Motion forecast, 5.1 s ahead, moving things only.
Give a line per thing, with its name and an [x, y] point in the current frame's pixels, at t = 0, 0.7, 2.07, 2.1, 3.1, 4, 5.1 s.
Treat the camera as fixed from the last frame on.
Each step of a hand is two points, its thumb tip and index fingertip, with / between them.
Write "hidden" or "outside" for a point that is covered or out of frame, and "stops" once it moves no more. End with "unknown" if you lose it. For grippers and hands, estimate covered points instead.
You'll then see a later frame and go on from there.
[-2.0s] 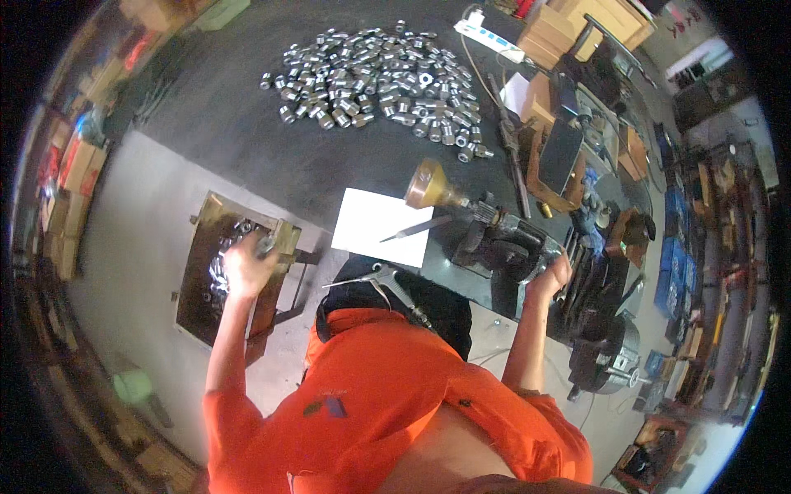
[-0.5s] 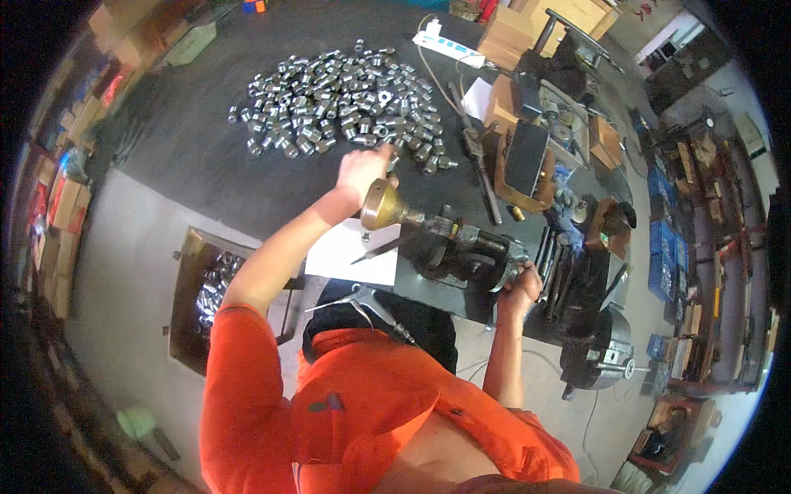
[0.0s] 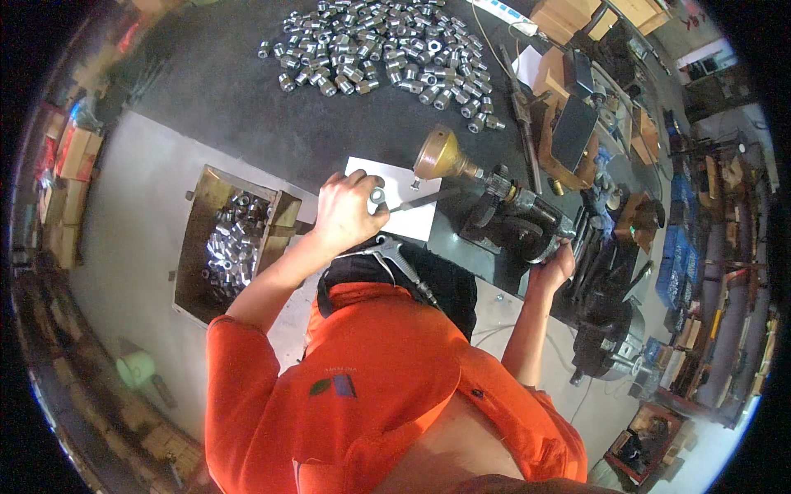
silver threaded hex fitting: [376, 196] [395, 168] [416, 151] [416, 151] [410, 148] [231, 230] hidden
dark metal crank handle: [560, 256] [562, 257] [567, 247] [565, 250] [602, 265] [583, 283] [562, 253]
left hand: [379, 204]/[377, 188] [388, 169]/[388, 158] [414, 152]/[426, 134] [415, 151]/[426, 133] [413, 150]/[418, 130] [237, 234]/[230, 217] [386, 181]/[386, 163]
right hand: [567, 241]/[558, 232] [564, 241]/[558, 238] [574, 226]/[566, 219] [571, 230]/[564, 224] [613, 257]/[605, 253] [590, 279]/[586, 269] [561, 241]/[559, 232]

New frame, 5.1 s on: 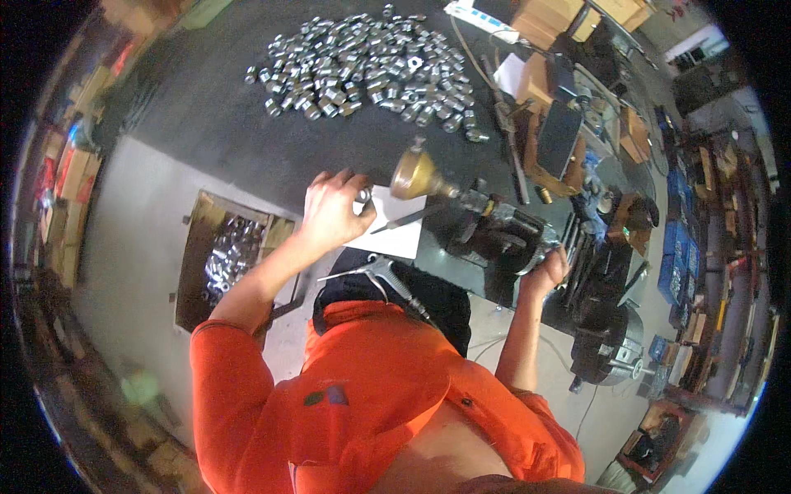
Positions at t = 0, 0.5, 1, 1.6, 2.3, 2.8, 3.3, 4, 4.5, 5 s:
silver threaded hex fitting: [363, 195] [357, 212] [387, 165] [388, 170] [394, 171] [391, 169] [382, 171] [225, 254] hidden hidden
silver threaded hex fitting: [477, 136] [477, 136] [477, 136] [477, 136] [477, 136] [477, 136] [477, 136] [477, 136] [477, 136] [419, 142]
dark metal crank handle: [552, 259] [553, 258] [552, 265] [595, 261] [554, 282] [561, 230] [562, 292] [584, 279] [546, 255] [546, 259]
left hand: [370, 202]/[369, 185] [362, 215]/[359, 201] [382, 162]/[389, 150] [384, 169]/[395, 153] [395, 173]/[402, 156] [392, 165]/[400, 153] [374, 163]/[381, 151] [229, 256]/[225, 245] [443, 150]/[442, 135] [411, 152]/[413, 137]
right hand: [551, 248]/[548, 239] [552, 247]/[549, 239] [554, 253]/[548, 247] [608, 245]/[596, 248] [570, 269]/[556, 268] [567, 216]/[560, 212] [581, 280]/[567, 278] [589, 275]/[587, 265] [545, 244]/[540, 240] [545, 249]/[541, 244]

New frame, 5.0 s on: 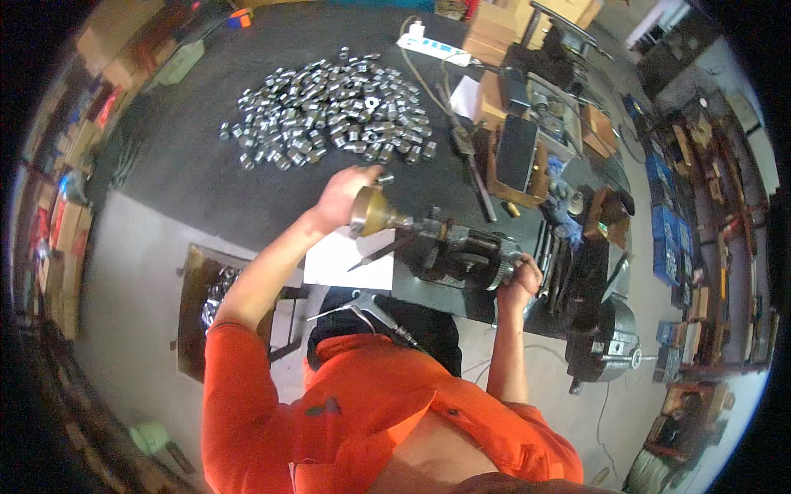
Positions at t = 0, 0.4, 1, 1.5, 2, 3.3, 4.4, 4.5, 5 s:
silver threaded hex fitting: [383, 179] [329, 215] [348, 213] [351, 210] [350, 209] [332, 206] hidden hidden hidden
silver threaded hex fitting: hidden hidden hidden hidden hidden hidden [371, 138] [370, 164] [351, 210]
brass conical chuck: [372, 212] [372, 212] [375, 213] [397, 206] [374, 213] [389, 207] [378, 209] [378, 209] [394, 206]
dark metal crank handle: [523, 272] [530, 275] [542, 297] [534, 244] [558, 283] [528, 275] [527, 258] [529, 263] [526, 279]
left hand: [378, 190]/[379, 175] [328, 217]/[331, 200] [348, 213]/[355, 192] [353, 213]/[358, 192] [351, 207]/[358, 193] [321, 182]/[326, 210] [369, 163]/[369, 155] [367, 168]/[365, 161] [341, 200]/[351, 193]
right hand: [521, 262]/[516, 258] [528, 260]/[524, 255] [558, 280]/[542, 282] [539, 229]/[530, 229] [573, 270]/[557, 272] [535, 257]/[525, 259] [524, 250]/[518, 243] [525, 254]/[520, 247] [526, 265]/[523, 262]

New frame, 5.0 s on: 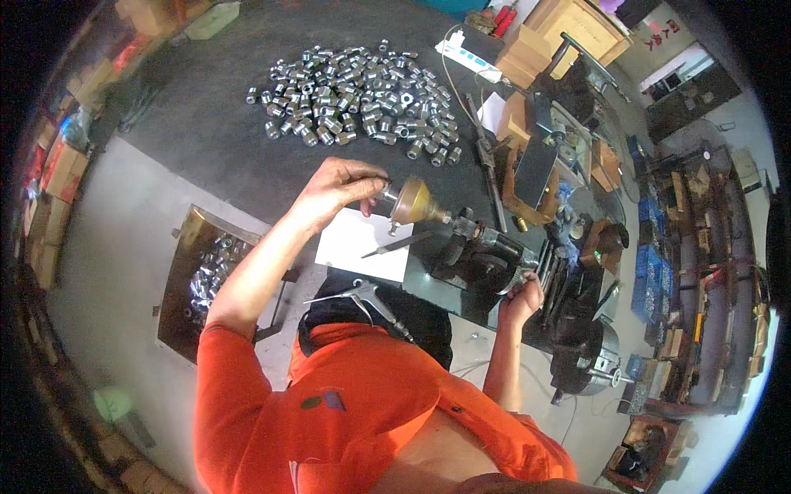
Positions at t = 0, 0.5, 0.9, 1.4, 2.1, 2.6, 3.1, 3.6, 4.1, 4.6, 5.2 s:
silver threaded hex fitting: [414, 149] [414, 149] [414, 149] [414, 149] [414, 149] [414, 149] [414, 149] [394, 164] [387, 196] stops
dark metal crank handle: [525, 291] [563, 291] [534, 273] [527, 291] [532, 305] [564, 279] [527, 282] [529, 281] [528, 289] [566, 280] [525, 293]
left hand: [379, 185]/[386, 181] [382, 197]/[392, 182] [389, 196]/[399, 181] [394, 197]/[398, 184] [379, 189]/[385, 184] [250, 242]/[248, 246] [360, 170]/[359, 158] [397, 174]/[398, 165] [386, 190]/[391, 179] [389, 192]/[397, 185] [397, 184]/[404, 185]
right hand: [527, 279]/[525, 275] [576, 274]/[564, 281] [540, 251]/[531, 251] [532, 272]/[526, 272] [545, 291]/[532, 294] [571, 273]/[568, 265] [529, 270]/[522, 266] [528, 268]/[524, 260] [531, 275]/[525, 271] [580, 265]/[569, 271] [534, 276]/[525, 277]

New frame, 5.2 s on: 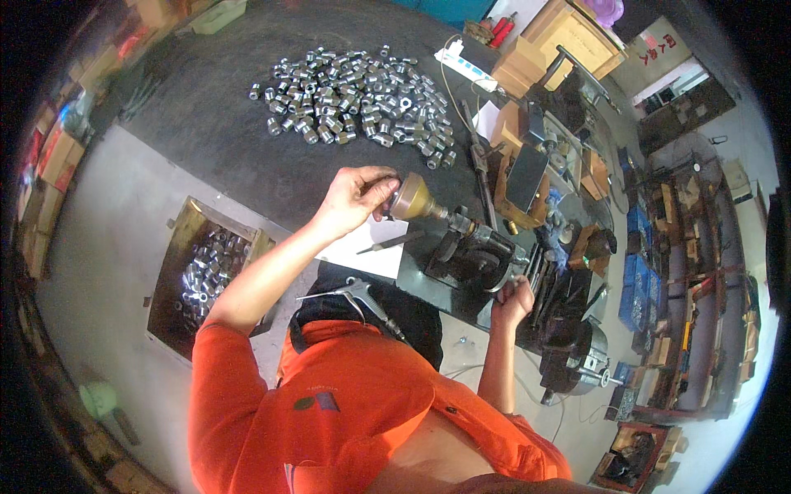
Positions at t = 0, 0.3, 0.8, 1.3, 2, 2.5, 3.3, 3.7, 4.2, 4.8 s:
silver threaded hex fitting: [391, 194] [388, 194] [390, 195] [384, 194] [307, 207] hidden hidden hidden hidden hidden
silver threaded hex fitting: [434, 161] [434, 161] [434, 161] [434, 161] [434, 161] [434, 161] [382, 168] [385, 193] stops
dark metal crank handle: [515, 294] [532, 309] [532, 309] [550, 248] [543, 247] [518, 305] [515, 287] [517, 288] [542, 301] [550, 297]
left hand: [396, 181]/[402, 182] [397, 181]/[400, 183] [398, 175]/[400, 181] [393, 167]/[394, 180] [308, 191]/[308, 193] [249, 220]/[241, 211] [379, 163]/[383, 160] [386, 180]/[389, 175] [381, 175]/[381, 197] [387, 170]/[388, 185]
right hand: [524, 278]/[515, 278] [548, 297]/[533, 295] [547, 297]/[533, 296] [554, 238]/[548, 234] [545, 235]/[539, 231] [520, 298]/[517, 293] [515, 276]/[512, 273] [522, 276]/[515, 275] [560, 290]/[544, 291] [558, 292]/[552, 288]

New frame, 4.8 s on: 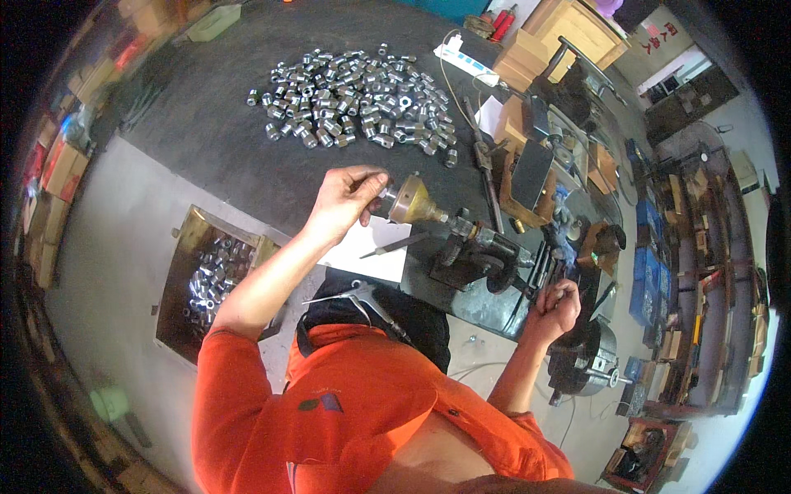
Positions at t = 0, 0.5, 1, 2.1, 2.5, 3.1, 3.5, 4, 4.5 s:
dark metal crank handle: [557, 300] [543, 317] [567, 268] [550, 309] [567, 289] [571, 279] [536, 313] [525, 302] [564, 268]
left hand: [387, 174]/[389, 190] [386, 175]/[385, 198] [386, 184]/[392, 183] [395, 173]/[396, 186] [395, 173]/[395, 188] [405, 174]/[411, 177] [397, 174]/[404, 180] [400, 168]/[406, 175] [390, 169]/[395, 178]
right hand: [565, 295]/[559, 291] [554, 305]/[543, 304] [585, 253]/[574, 254] [569, 297]/[554, 297] [584, 277]/[575, 276] [586, 267]/[578, 261] [551, 301]/[544, 301] [532, 286]/[529, 289] [575, 258]/[570, 257]

